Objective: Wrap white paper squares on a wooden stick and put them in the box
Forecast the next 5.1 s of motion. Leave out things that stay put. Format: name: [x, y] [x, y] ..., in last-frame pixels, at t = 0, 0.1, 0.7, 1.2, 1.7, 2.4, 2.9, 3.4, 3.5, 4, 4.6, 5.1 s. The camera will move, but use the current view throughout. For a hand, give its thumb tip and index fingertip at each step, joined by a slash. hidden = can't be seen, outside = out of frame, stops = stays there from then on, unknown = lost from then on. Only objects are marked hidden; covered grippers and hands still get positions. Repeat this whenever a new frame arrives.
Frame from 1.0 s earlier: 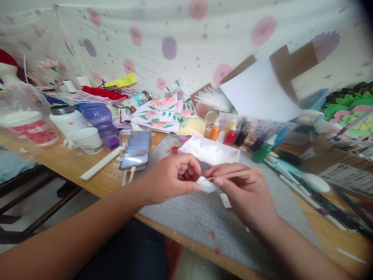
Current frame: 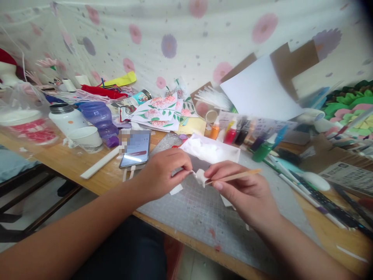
thin wooden stick: [233, 177] [242, 176] [242, 181] [238, 187] [242, 189] [242, 188] [236, 178] [250, 155] [249, 160] [238, 171] [231, 174] [243, 175]
white paper square: [200, 178] [203, 179] [199, 179] [196, 180] [196, 182] [201, 177] [205, 169] [198, 167] [198, 169] hidden hidden hidden
white paper square: hidden hidden [190, 189] [190, 189] [190, 189] [190, 189] [190, 189] [190, 189] [190, 189] [194, 195] [197, 200] [197, 176]
left hand: [189, 170]/[189, 176] [187, 176]/[186, 179] [207, 182]/[207, 173] [205, 182]/[200, 182] [206, 184]/[201, 184] [202, 176]/[195, 167] [208, 179]/[202, 180] [192, 169]/[189, 172] [193, 170]/[190, 173] [210, 186]/[207, 171] [196, 204]/[199, 195] [204, 182]/[200, 175]
right hand: [213, 182]/[211, 185] [217, 181]/[216, 184] [217, 182]/[213, 184] [216, 188]/[213, 187] [215, 187]/[211, 187] [214, 182]/[208, 184] [215, 177]/[211, 179] [235, 153]/[233, 155] [231, 158]/[229, 159] [216, 174]/[214, 176] [214, 176]/[210, 181] [220, 177]/[220, 176]

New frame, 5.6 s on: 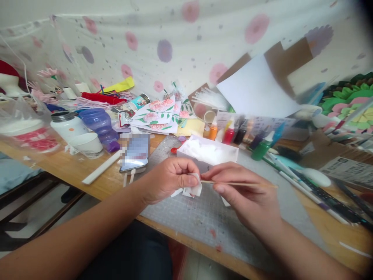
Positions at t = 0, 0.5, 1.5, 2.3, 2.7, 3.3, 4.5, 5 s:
thin wooden stick: [239, 184] [238, 185] [238, 180] [254, 156] [245, 166] [249, 175] [247, 179] [247, 173]
white paper square: [196, 185] [195, 186] [202, 172] [191, 147] [203, 169] [202, 173] [203, 176] [206, 168]
left hand: [203, 182]/[197, 184] [201, 182]/[197, 184] [207, 179]/[196, 177] [198, 151]/[193, 141] [212, 169]/[208, 172] [210, 168]/[206, 175] [211, 171]/[207, 178] [205, 164]/[195, 164]
right hand: [213, 184]/[210, 186] [213, 187]/[210, 188] [215, 177]/[210, 179] [231, 155]/[233, 156] [224, 170]/[227, 170] [223, 177]/[224, 173] [220, 177]/[217, 176] [221, 171]/[218, 171]

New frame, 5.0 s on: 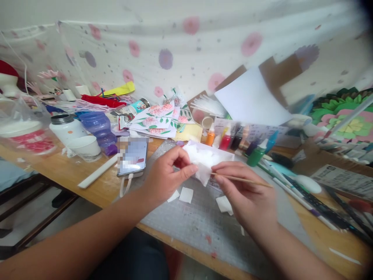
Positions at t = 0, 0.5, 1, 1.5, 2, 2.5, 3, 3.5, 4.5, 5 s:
thin wooden stick: [241, 180] [236, 178] [242, 159] [240, 173] [241, 175] [232, 184] [232, 182] [233, 182] [232, 178] [238, 172]
white paper square: [202, 173] [204, 172] [187, 152] hidden hidden hidden hidden hidden hidden hidden
white paper square: [186, 195] [186, 195] [186, 195] [188, 199] [200, 181] [194, 175] [195, 175] [195, 176] [202, 180] [206, 171]
left hand: [201, 169]/[192, 170] [201, 170]/[199, 177] [188, 157]/[189, 142] [185, 194]/[186, 195] [201, 183]/[189, 179] [200, 167]/[192, 169] [202, 167]/[194, 171] [202, 168]/[195, 171] [205, 176]/[204, 179] [194, 157]/[193, 163]
right hand: [217, 177]/[214, 177] [216, 174]/[213, 175] [229, 156]/[228, 161] [221, 168]/[219, 170] [220, 178]/[220, 179] [212, 183]/[207, 181] [212, 181]/[208, 182] [211, 180]/[207, 181] [212, 177]/[209, 179] [217, 172]/[216, 174]

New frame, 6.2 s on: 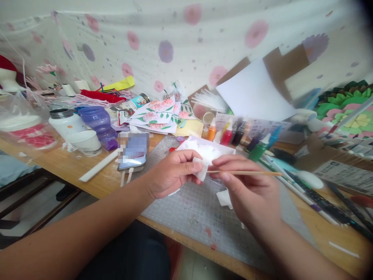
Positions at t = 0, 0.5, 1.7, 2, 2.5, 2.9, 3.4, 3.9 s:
thin wooden stick: [244, 173] [243, 173] [241, 168] [241, 167] [241, 167] [242, 165] [239, 163] [238, 166]
white paper square: [200, 169] [202, 170] [208, 167] [208, 167] [208, 167] [204, 164] [207, 163] [209, 165]
left hand: [208, 166]/[201, 170] [208, 167]/[202, 171] [209, 176]/[205, 168] [206, 178]/[202, 172] [202, 176]/[203, 178] [195, 167]/[191, 168] [188, 150]/[185, 150] [211, 173]/[206, 170]
right hand: [220, 173]/[220, 172] [218, 174]/[219, 174] [216, 169]/[215, 171] [218, 169]/[218, 171] [218, 168]/[218, 171] [220, 166]/[220, 169] [219, 163]/[220, 166] [216, 167]/[216, 168]

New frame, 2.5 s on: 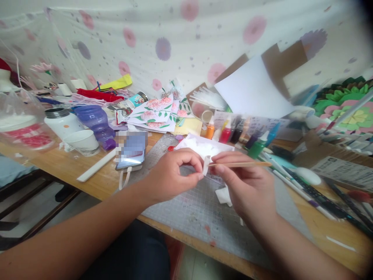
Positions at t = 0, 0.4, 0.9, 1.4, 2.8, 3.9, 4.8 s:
white paper square: [206, 165] [202, 162] [205, 161] [207, 162] [205, 163] [196, 163] [196, 163]
left hand: [201, 174]/[202, 176] [193, 165]/[189, 166] [187, 148]/[184, 148] [209, 171]/[204, 168] unknown

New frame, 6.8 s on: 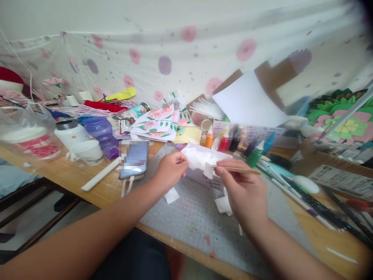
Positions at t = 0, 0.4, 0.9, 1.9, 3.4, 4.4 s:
thin wooden stick: [236, 169] [237, 172] [234, 177] [235, 181] [232, 181] [235, 182]
white paper square: [209, 170] [205, 176] [196, 175] [197, 179] [205, 175] [199, 178]
left hand: [191, 162]/[189, 166] [202, 168]/[200, 156] [203, 172]/[198, 176] [205, 176]/[201, 181] [206, 180]/[203, 181] [204, 180]/[200, 183]
right hand: [218, 168]/[217, 169] [217, 172]/[217, 173] [215, 177]/[214, 176] [214, 181]/[213, 177] [211, 178]/[208, 178] [214, 182]/[213, 179]

